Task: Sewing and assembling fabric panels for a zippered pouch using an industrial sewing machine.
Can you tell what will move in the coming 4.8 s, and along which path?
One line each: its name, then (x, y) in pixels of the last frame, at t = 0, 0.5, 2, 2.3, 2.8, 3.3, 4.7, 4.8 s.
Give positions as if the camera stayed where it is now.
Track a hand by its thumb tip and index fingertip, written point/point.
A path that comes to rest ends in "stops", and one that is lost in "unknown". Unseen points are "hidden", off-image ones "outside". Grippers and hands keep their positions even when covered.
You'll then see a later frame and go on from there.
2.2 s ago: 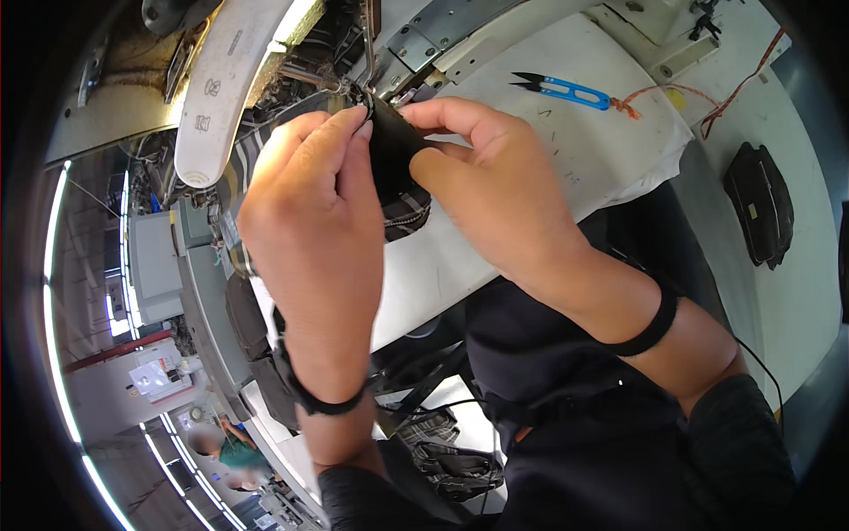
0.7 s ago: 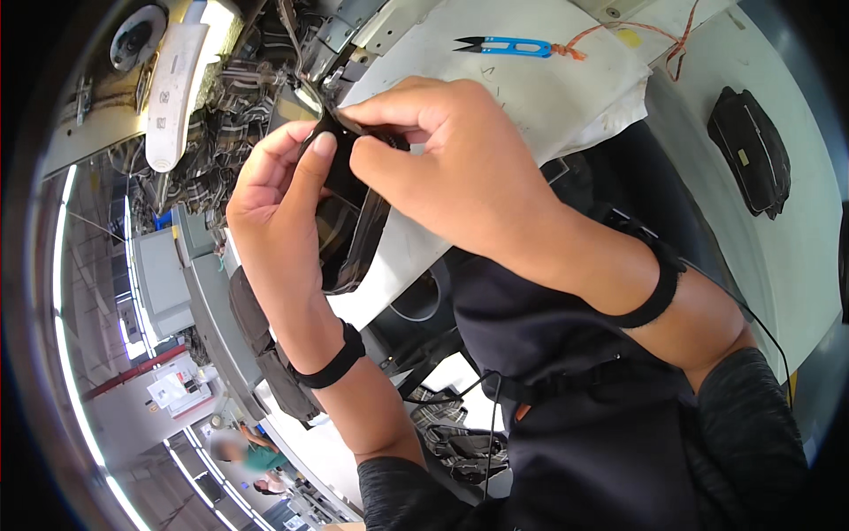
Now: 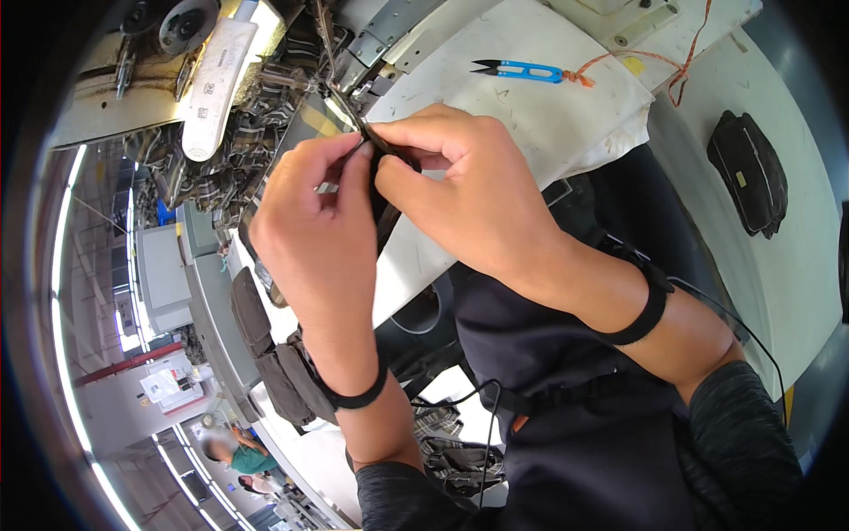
plaid fabric pouch: (325, 166) (284, 205) (322, 166) (306, 208) (309, 218) (312, 216) (309, 160) (309, 160)
left hand: (357, 153)/(350, 139) (379, 174)/(372, 148) (281, 141)/(298, 111) (306, 144)/(317, 115) (298, 153)/(325, 117) (305, 151)/(328, 116) (364, 163)/(355, 136) (371, 175)/(363, 146)
right hand: (389, 165)/(375, 137) (401, 168)/(388, 145) (345, 121)/(351, 134) (342, 137)/(356, 115) (377, 147)/(366, 137) (378, 150)/(370, 139) (383, 138)/(366, 128) (397, 151)/(379, 140)

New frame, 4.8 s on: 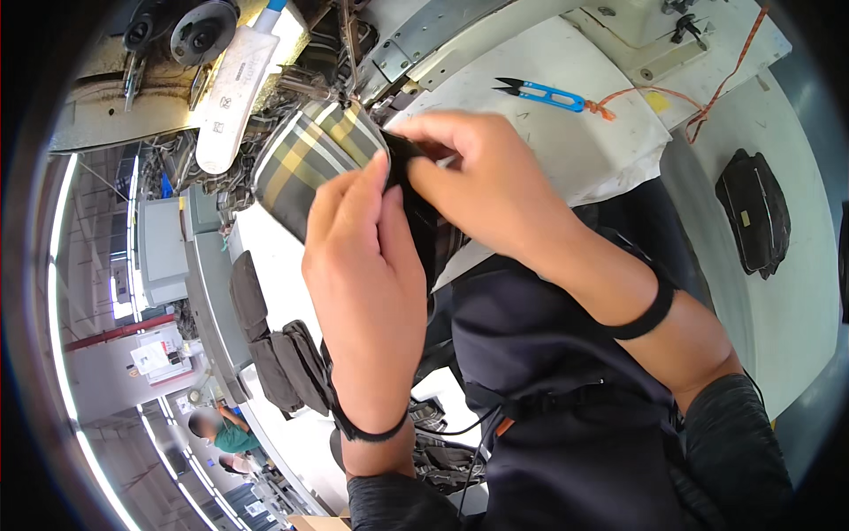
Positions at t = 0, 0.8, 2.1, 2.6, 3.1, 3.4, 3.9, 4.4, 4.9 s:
plaid fabric pouch: (322, 166) (318, 184) (356, 155) (326, 132) (314, 121) (336, 131) (336, 162) stops
left hand: (385, 189)/(379, 158) (410, 220)/(403, 184) (331, 155)/(327, 133) (357, 165)/(358, 140) (352, 146)/(353, 124) (338, 156)/(328, 129) (303, 155)/(323, 111) (321, 168)/(344, 125) (324, 146)/(345, 117)
right hand: (412, 165)/(394, 150) (439, 200)/(407, 185) (364, 170)/(374, 130) (402, 168)/(389, 149) (384, 148)/(377, 130) (370, 141)/(374, 129) (366, 164)/(378, 128) (388, 163)/(376, 137) (378, 143)/(377, 132)

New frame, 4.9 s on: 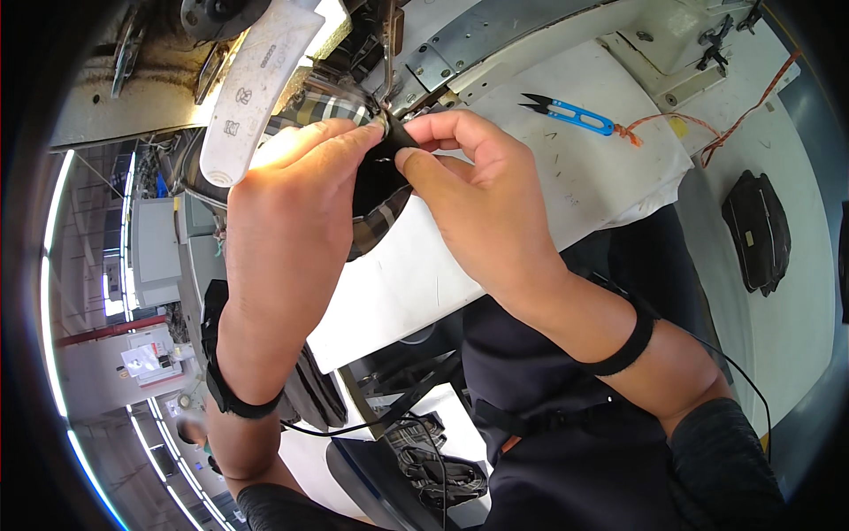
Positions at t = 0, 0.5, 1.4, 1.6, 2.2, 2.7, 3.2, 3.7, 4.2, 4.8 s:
plaid fabric pouch: (365, 179) (356, 173) (354, 173) (359, 184) (364, 198) (362, 202) (375, 203) (307, 184) (275, 203) (355, 157)
left hand: (348, 159)/(374, 128) (345, 173)/(352, 135) (331, 187)/(350, 136) (312, 182)/(351, 130) (339, 201)/(363, 138) (342, 179)/(349, 132) (352, 180)/(359, 138) (375, 180)/(380, 155) (382, 159)/(380, 132) (370, 195)/(391, 151)
right hand: (408, 159)/(405, 146) (394, 164)/(394, 143) (395, 182)/(398, 161) (394, 169)/(401, 146) (410, 176)/(398, 158) (413, 197)/(401, 166) (418, 196)/(409, 182) (428, 192)/(403, 157) (425, 170)/(391, 143) (439, 187)/(430, 151)

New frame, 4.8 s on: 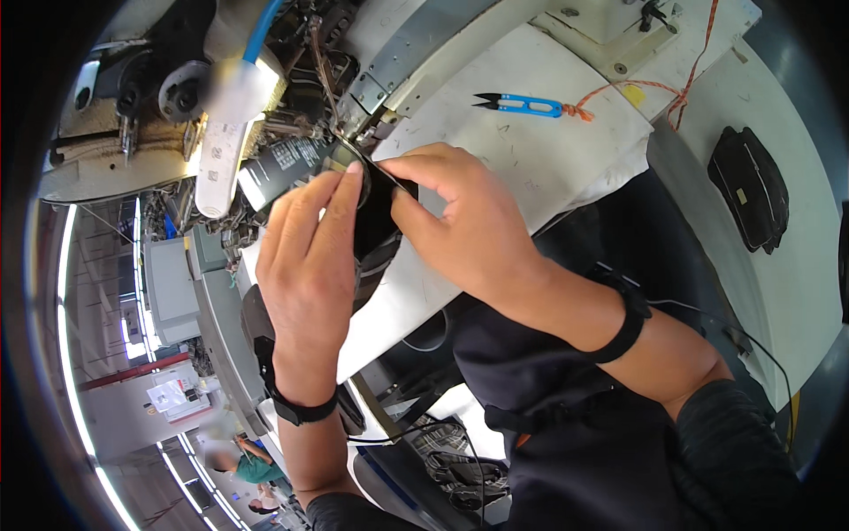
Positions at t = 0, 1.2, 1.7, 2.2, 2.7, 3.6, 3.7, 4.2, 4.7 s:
plaid fabric pouch: (325, 179) (340, 216) (334, 206) (353, 267) (365, 258) (396, 260) (401, 264) (368, 218) (367, 226)
left hand: (343, 209)/(353, 170) (316, 184)/(318, 153) (309, 189)/(326, 157) (319, 180)/(335, 149) (323, 188)/(324, 166) (344, 173)/(340, 157) (347, 174)/(343, 157) (374, 270)/(346, 243) (384, 274)/(378, 248)
right hand: (402, 193)/(390, 163) (352, 165)/(359, 164) (356, 183)/(366, 177) (357, 182)/(371, 188) (353, 169)/(389, 184) (364, 169)/(357, 188) (367, 159)/(364, 189) (371, 188)/(399, 185) (391, 215)/(406, 205)

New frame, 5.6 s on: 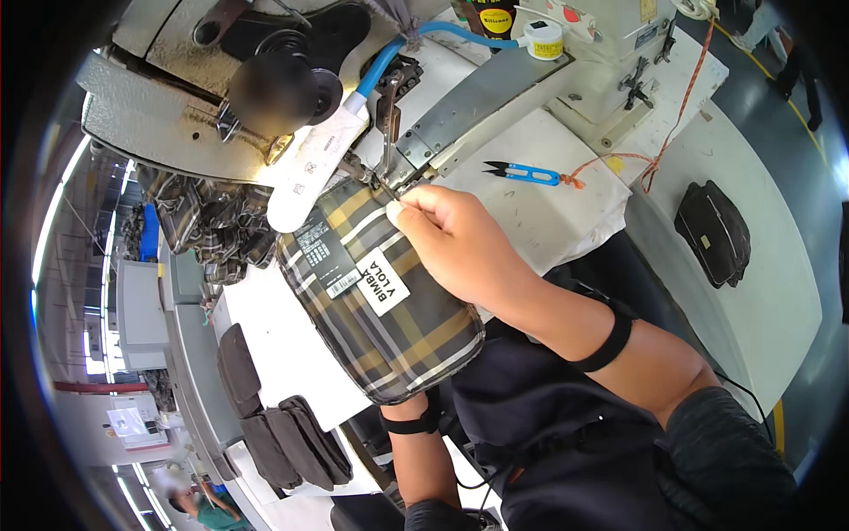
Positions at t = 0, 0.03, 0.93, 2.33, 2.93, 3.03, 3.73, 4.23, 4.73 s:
plaid fabric pouch: (375, 292) (374, 294) (389, 292) (374, 226) (368, 230) (355, 260) (361, 315) (335, 317) (340, 352)
blue thread snips: (524, 174) (524, 174) (524, 174) (524, 174) (509, 164) (504, 199) (440, 278) (528, 180) (651, 251)
left hand: (337, 325)/(362, 290) (338, 326)/(364, 290) (358, 345)/(391, 299) (314, 245)/(343, 240) (350, 256)/(372, 271) (337, 285)/(358, 304) (343, 340)/(358, 355) (366, 368)/(346, 344) (274, 412)/(284, 380)
right hand: (395, 215)/(401, 236) (391, 212)/(399, 232) (441, 277)/(443, 274) (465, 213)/(476, 213) (515, 170)/(503, 154) (492, 207)/(488, 195) (420, 300)/(435, 298) (513, 186)/(516, 166) (644, 263)/(640, 252)

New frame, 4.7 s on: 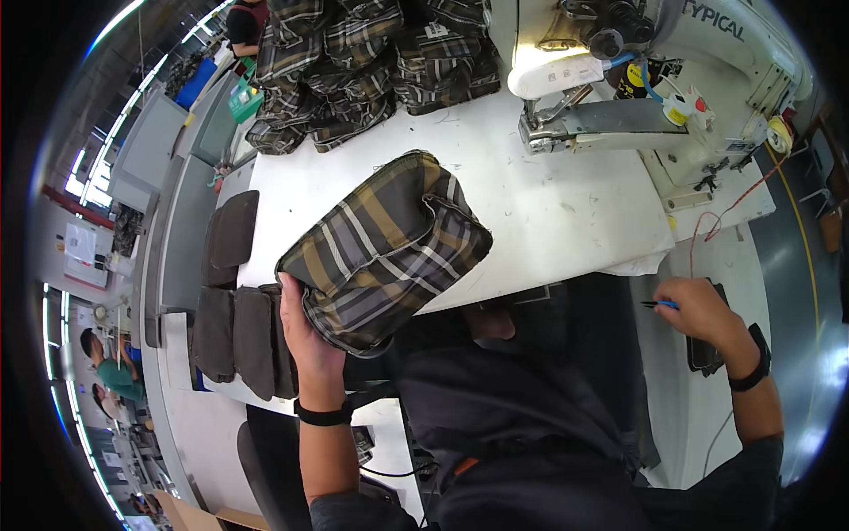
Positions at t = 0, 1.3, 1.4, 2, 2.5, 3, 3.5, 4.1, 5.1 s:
plaid fabric pouch: (385, 252) (416, 277) (419, 273) (392, 274) (409, 236) (410, 233) (417, 236) (299, 83) outside
blue thread snips: (667, 304) hidden hidden hidden (650, 343) (632, 184) (644, 185) stops
left hand: (278, 278)/(308, 252) (306, 276)/(337, 257) (307, 275)/(339, 256) (298, 270)/(324, 251) (352, 294)/(363, 263) (380, 312)/(360, 257) (384, 304)/(374, 272) (260, 176)/(238, 162) outside
right hand: (658, 311)/(659, 301) (667, 365)/(669, 365) (664, 374)/(666, 375) (641, 452)/(641, 449) (646, 356)/(647, 341) (631, 206)/(637, 191) (629, 217)/(643, 205) (612, 225)/(613, 213) (606, 240)/(607, 228)

